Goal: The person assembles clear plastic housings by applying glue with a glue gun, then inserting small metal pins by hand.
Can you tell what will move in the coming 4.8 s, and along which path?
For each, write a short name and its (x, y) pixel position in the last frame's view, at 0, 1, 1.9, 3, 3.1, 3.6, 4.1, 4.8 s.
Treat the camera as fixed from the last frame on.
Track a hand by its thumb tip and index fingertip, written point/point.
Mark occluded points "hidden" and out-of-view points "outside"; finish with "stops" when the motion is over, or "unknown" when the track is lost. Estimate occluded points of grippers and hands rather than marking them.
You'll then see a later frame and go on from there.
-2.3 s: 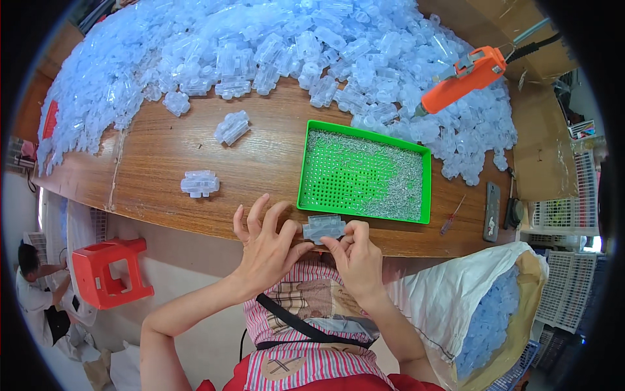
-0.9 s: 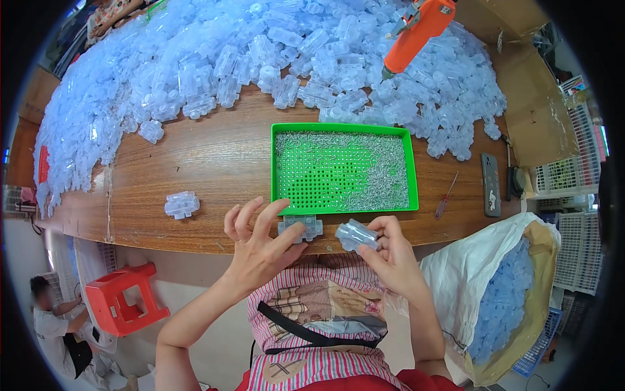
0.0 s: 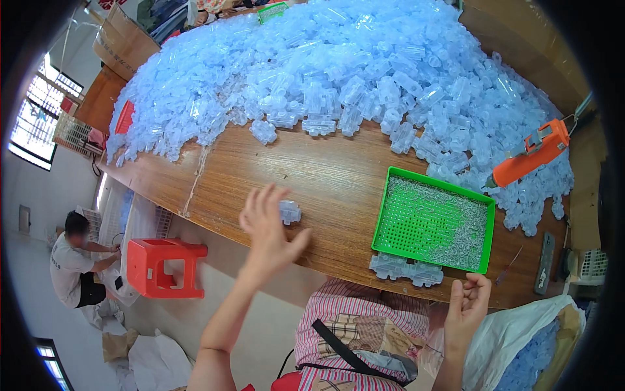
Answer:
clear plastic housing: (287, 211) (469, 289) (453, 281) stops
handful of small metal pins: hidden hidden hidden (448, 225) (445, 225) (445, 225) (434, 226) (439, 237)
left hand: (306, 230)/(287, 192) (384, 289)/(393, 272) (418, 232)/(419, 216) (442, 202)/(455, 208) (441, 200)/(455, 205) (440, 202)/(461, 199) (429, 200)/(450, 200) (435, 211)/(460, 211)
right hand: (455, 284)/(467, 276) (474, 294)/(478, 287) (466, 245)/(475, 230) (460, 215)/(455, 210) (465, 212)/(459, 205) (466, 219)/(461, 209) (474, 222)/(474, 214) (454, 238)/(461, 234)

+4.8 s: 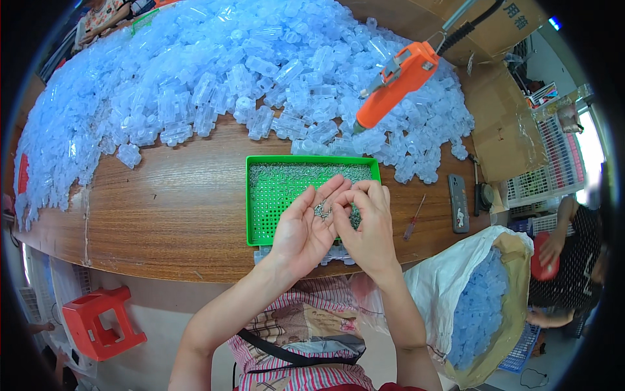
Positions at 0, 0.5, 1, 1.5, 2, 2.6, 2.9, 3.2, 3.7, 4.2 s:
handful of small metal pins: (321, 211) (325, 213) (325, 214) (328, 214) (321, 234) (329, 277) stops
left hand: (308, 187)/(338, 179) (312, 189)/(339, 180) (313, 190)/(342, 181) (316, 192)/(342, 183) (308, 209)/(331, 213) (325, 256)/(346, 255) (325, 255)/(346, 253) unknown
right hand: (337, 209)/(343, 202) (341, 216)/(346, 208) (345, 209)/(350, 204) (347, 212)/(348, 201) (389, 247)/(396, 232) (374, 255)/(381, 240) (373, 255)/(380, 240) (374, 255)/(379, 243) (374, 256)/(378, 248) (376, 261)/(381, 250)

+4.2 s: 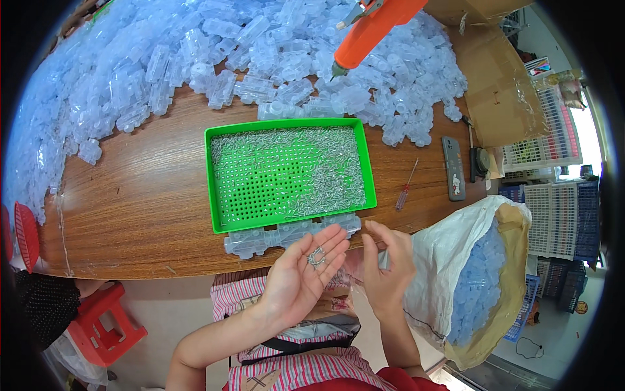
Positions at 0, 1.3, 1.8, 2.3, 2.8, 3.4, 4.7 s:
handful of small metal pins: (316, 258) (311, 272) (310, 268) (317, 265) (316, 264) (300, 277) (299, 267)
left hand: (306, 234)/(333, 229) (301, 248)/(327, 242) (301, 246)/(326, 238) (303, 241)/(335, 231) (305, 240)/(337, 232) (291, 254)/(320, 248) (284, 244)/(317, 232)
right hand: (366, 239)/(370, 227) (350, 240)/(353, 236) (354, 240)/(357, 233) (334, 272)/(336, 263) (343, 267)/(347, 259) (343, 239)/(346, 227) (322, 270)/(323, 261)

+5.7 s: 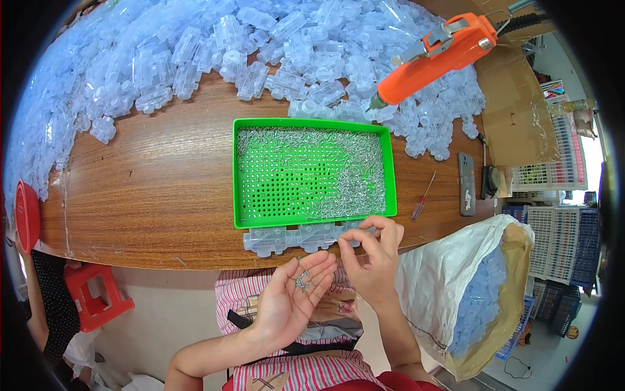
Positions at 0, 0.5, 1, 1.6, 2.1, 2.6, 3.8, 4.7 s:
handful of small metal pins: (303, 282) (300, 276) (310, 270) (315, 271) (312, 276) (309, 280) hidden (307, 281)
left hand: (294, 259)/(322, 254) (289, 252)/(321, 246) (298, 245)/(336, 234) (303, 246)/(338, 236) (324, 267)/(345, 267) (328, 268)/(337, 276) (287, 253)/(316, 257) (287, 249)/(332, 250)
right hand: (344, 242)/(348, 237) (347, 245)/(350, 236) (326, 279)/(326, 274) (325, 277)/(328, 271) (343, 277)/(348, 269) (346, 280)/(347, 271) (335, 254)/(333, 240) (329, 283)/(324, 269)

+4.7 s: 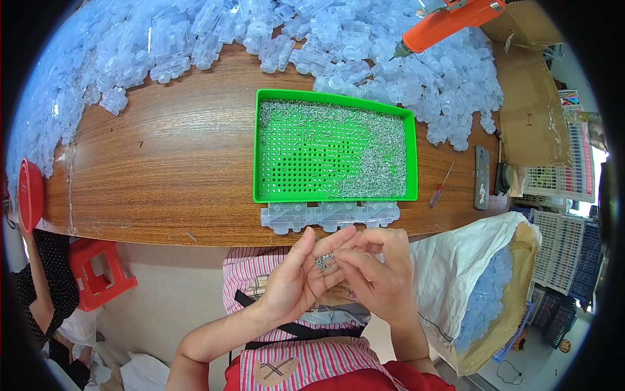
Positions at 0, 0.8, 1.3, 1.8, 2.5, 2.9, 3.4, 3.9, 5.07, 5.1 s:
handful of small metal pins: (323, 262) (313, 262) (282, 267) (267, 272) (302, 262) (302, 263) (268, 273) (261, 262) (287, 265) (286, 267)
left hand: (305, 228)/(350, 231) (305, 235)/(340, 236) (274, 239)/(310, 236) (256, 245)/(295, 240) (278, 231)/(331, 227) (281, 232)/(331, 227) (257, 246)/(297, 238) (247, 237)/(285, 226) (262, 233)/(312, 225) (262, 233)/(312, 225)
right hand: (346, 266)/(343, 251) (342, 247)/(349, 239) (332, 225)/(335, 218) (334, 223)/(336, 218) (320, 263)/(320, 251) (316, 265)/(320, 253) (320, 226)/(324, 219) (319, 225)/(322, 220) (306, 261)/(308, 250) (308, 261)/(309, 250)

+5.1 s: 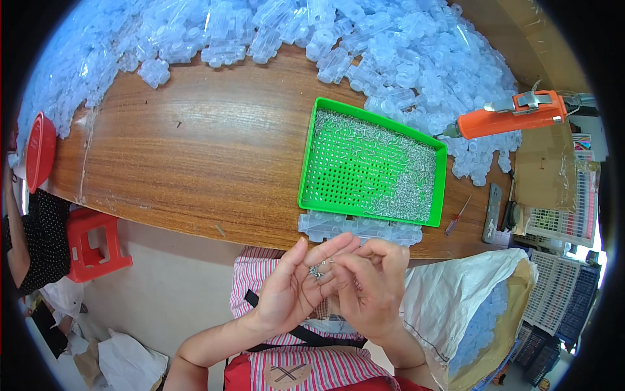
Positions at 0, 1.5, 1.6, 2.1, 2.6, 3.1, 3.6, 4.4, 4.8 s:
handful of small metal pins: (315, 273) (308, 277) (309, 276) hidden hidden hidden hidden (303, 187) (334, 136)
left hand: (299, 238)/(345, 236) (283, 240)/(340, 242) (285, 242)/(338, 242) (312, 260)/(328, 265) (310, 254)/(325, 261) (308, 248)/(325, 258) (239, 237)/(257, 242) (289, 148)/(328, 147) (335, 102)/(354, 107)
right hand: (339, 270)/(343, 259) (324, 276)/(325, 266) (321, 273)/(325, 262) (337, 269)/(338, 260) (333, 271)/(333, 261) (328, 255)/(330, 248) (318, 232)/(320, 223) (460, 240)/(451, 235) (445, 241)/(438, 235)

